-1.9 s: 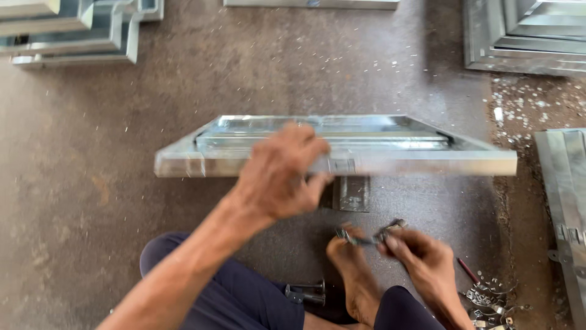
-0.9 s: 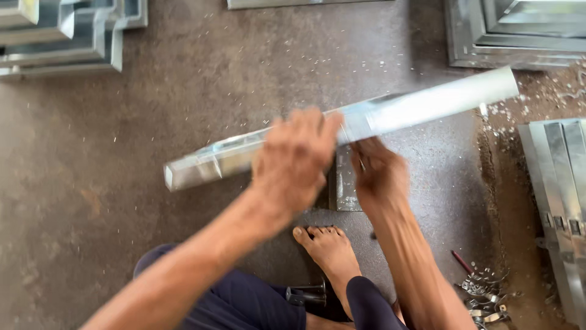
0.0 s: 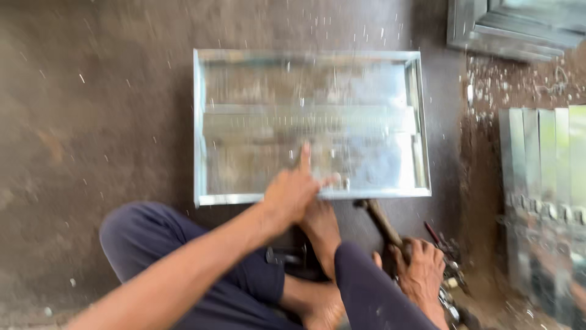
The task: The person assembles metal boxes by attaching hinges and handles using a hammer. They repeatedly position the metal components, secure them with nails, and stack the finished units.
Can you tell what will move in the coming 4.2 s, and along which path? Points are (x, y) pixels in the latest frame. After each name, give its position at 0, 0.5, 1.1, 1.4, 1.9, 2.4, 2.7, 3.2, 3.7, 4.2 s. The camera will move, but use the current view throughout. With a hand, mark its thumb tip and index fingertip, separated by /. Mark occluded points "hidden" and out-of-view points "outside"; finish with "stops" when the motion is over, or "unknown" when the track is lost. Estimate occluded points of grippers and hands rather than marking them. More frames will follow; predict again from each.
shiny sheet-metal box lid: (309, 126) (307, 123) (307, 123) (307, 123) (338, 130) (335, 52) (329, 56) (329, 57) (357, 59) (366, 60)
wooden-handled hammer: (388, 234) (370, 198) (363, 198) (361, 197) (416, 264) stops
curved metal handle: hidden hidden hidden hidden hidden (353, 69) (350, 69) (345, 69) (357, 73) (354, 84)
left hand: (296, 201)/(337, 179) (295, 193)/(339, 173) (297, 195)/(338, 172) (295, 197)/(340, 170) (313, 140)/(351, 115) (338, 35)/(329, 11) (339, 34)/(332, 6) (335, 31)/(327, 6) (344, 47)/(335, 20) (345, 57)/(335, 36)
right hand: (394, 249)/(410, 237) (382, 240)/(381, 239) (382, 233)/(376, 236) (375, 236)/(381, 249) (451, 256)/(451, 249) (291, 207)/(286, 195) (293, 207)/(289, 197) (360, 122)/(361, 112) (323, 93)/(327, 85) (322, 91)/(330, 83)

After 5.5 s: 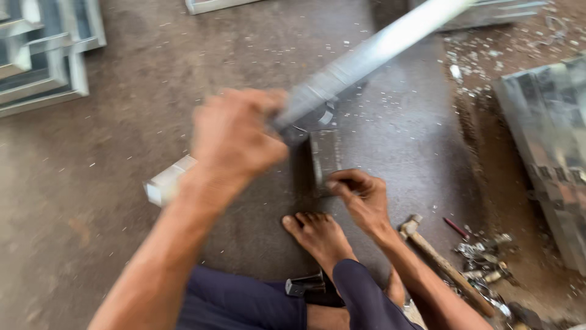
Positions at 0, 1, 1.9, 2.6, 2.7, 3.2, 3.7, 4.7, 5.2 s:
shiny sheet-metal box lid: (316, 96) (306, 93) (282, 59) (286, 64) (283, 66) (293, 165) (331, 152) (344, 146) (349, 132)
wooden-handled hammer: (444, 266) (444, 266) (444, 266) (444, 266) (444, 266) (444, 266) (444, 266) (441, 258) (375, 192)
curved metal handle: (316, 124) (292, 102) (302, 100) (311, 107) (314, 108) hidden hidden hidden hidden
left hand: (267, 133)/(282, 117) (256, 108)/(262, 80) (251, 97)/(267, 72) (269, 116)/(276, 91) (270, 120)/(278, 94) (336, 247)/(348, 209) (334, 232)/(354, 196) (325, 208)/(350, 180) (324, 205)/(349, 179)
right hand: (337, 182)/(335, 174) (489, 233)/(492, 229) (287, 118)/(294, 110) (287, 122)/(294, 114) (289, 126)/(298, 116) (378, 209)/(363, 201) (374, 218)/(362, 198) (442, 290)/(442, 271) (395, 232)/(400, 233)

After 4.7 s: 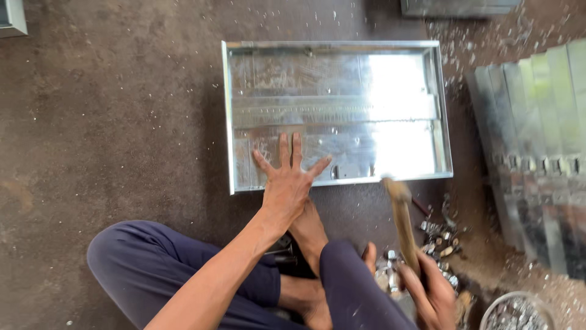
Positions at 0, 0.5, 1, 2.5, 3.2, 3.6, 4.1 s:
shiny sheet-metal box lid: (335, 115) (342, 100) stops
wooden-handled hammer: (406, 234) (352, 170) (475, 253) (399, 244) stops
left hand: (302, 183)/(329, 157) (301, 180)/(328, 156) (301, 179)/(330, 154) (269, 203)/(271, 196) (319, 195)/(318, 183) (323, 207)/(320, 191) (323, 207)/(320, 193)
right hand: (404, 262)/(405, 246) (367, 209)/(371, 211) (361, 227)/(371, 224) (431, 223)/(433, 219) (331, 206)/(332, 194) (333, 208)/(332, 200) (327, 207)/(326, 197)

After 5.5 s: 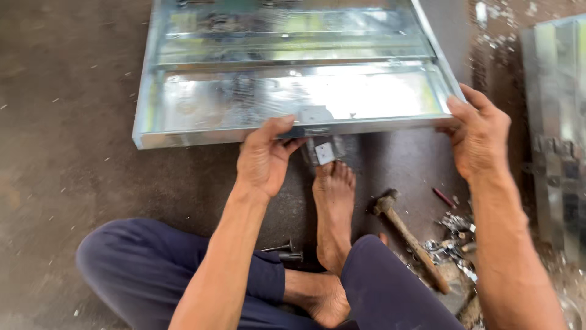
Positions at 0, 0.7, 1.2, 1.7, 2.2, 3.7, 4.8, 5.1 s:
shiny sheet-metal box lid: (293, 60) (247, 94) (251, 99) (254, 92) (260, 91) (298, 77) hidden hidden
wooden-handled hammer: (412, 243) (412, 243) (421, 238) (383, 188) (455, 243) hidden (409, 197) (409, 197)
rectangular steel anvil block: (325, 149) (325, 149) (325, 149) (325, 149) (325, 149) (325, 149) (325, 149) (325, 95)
left hand: (279, 126)/(283, 120) (275, 185)/(268, 160) (278, 180)/(266, 163) (276, 176)/(269, 157) (275, 177)/(271, 160) (284, 183)/(292, 172) (328, 135)/(277, 96) (341, 143)/(298, 83)
right hand: (457, 101)/(453, 84) (407, 121)/(412, 97) (428, 269)/(439, 257) (388, 230)/(383, 223) (399, 227)/(400, 229) (406, 218)/(436, 195) outside outside

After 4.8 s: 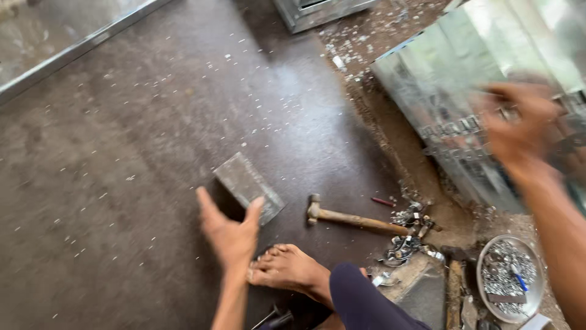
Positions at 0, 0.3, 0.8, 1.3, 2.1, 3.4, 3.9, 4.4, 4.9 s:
sheet-metal box lid with dull grey rib: hidden hidden outside (219, 122) (190, 177) (190, 177) (190, 177) (190, 177) (191, 126)
rectangular steel anvil block: (248, 188) (243, 179) (255, 194) hidden hidden hidden hidden hidden (227, 223)
curved metal handle: hidden hidden hidden hidden (272, 169) (260, 319) (275, 273) (279, 267) (200, 168)
left hand: (260, 201)/(201, 188) (274, 203)/(216, 170) (244, 231)/(245, 179) (194, 213)/(184, 201) (231, 94)/(239, 84) outside/(232, 305) (253, 293)/(253, 279) (230, 283)/(213, 270) (153, 169)/(117, 137)
right hand: (467, 87)/(474, 80) outside outside (346, 172)/(339, 152) (340, 150)/(338, 140) (401, 191)/(401, 186) (282, 263)/(276, 253) (290, 253)/(283, 242) (229, 154)/(233, 148)

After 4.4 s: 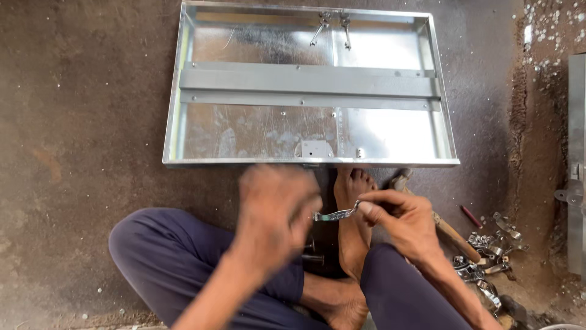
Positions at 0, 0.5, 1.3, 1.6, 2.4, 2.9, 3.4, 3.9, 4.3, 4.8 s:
sheet-metal box lid with dull grey rib: (309, 86) (352, 31) (371, 72) (334, 75) (327, 43) (331, 96) (318, 87) stops
wooden-handled hammer: (444, 227) (444, 227) (444, 227) (444, 227) (444, 227) (444, 227) (448, 232) (393, 166) (405, 154) (448, 233)
rectangular steel anvil block: hidden (352, 148) (352, 148) (352, 148) (359, 138) hidden hidden hidden hidden hidden
curved metal handle: (335, 215) (332, 82) (375, 115) hidden hidden hidden hidden hidden hidden hidden
left hand: (311, 203)/(306, 184) (318, 53)/outside (340, 79)/(345, 57) (326, 162)/(342, 150) (384, 145)/(369, 109) (313, 181)/(367, 150) (312, 181)/(364, 147) (303, 172)/(360, 149) (305, 172)/(364, 149) (300, 180)/(357, 150)
right hand: (365, 210)/(362, 197) (379, 81)/(386, 76) (403, 95)/(396, 85) (413, 98)/(391, 100) (391, 80)/(387, 75) (384, 162)/(374, 151) (459, 249)/(470, 237) (409, 201)/(409, 214) (418, 214)/(423, 218) (450, 268)/(444, 266)

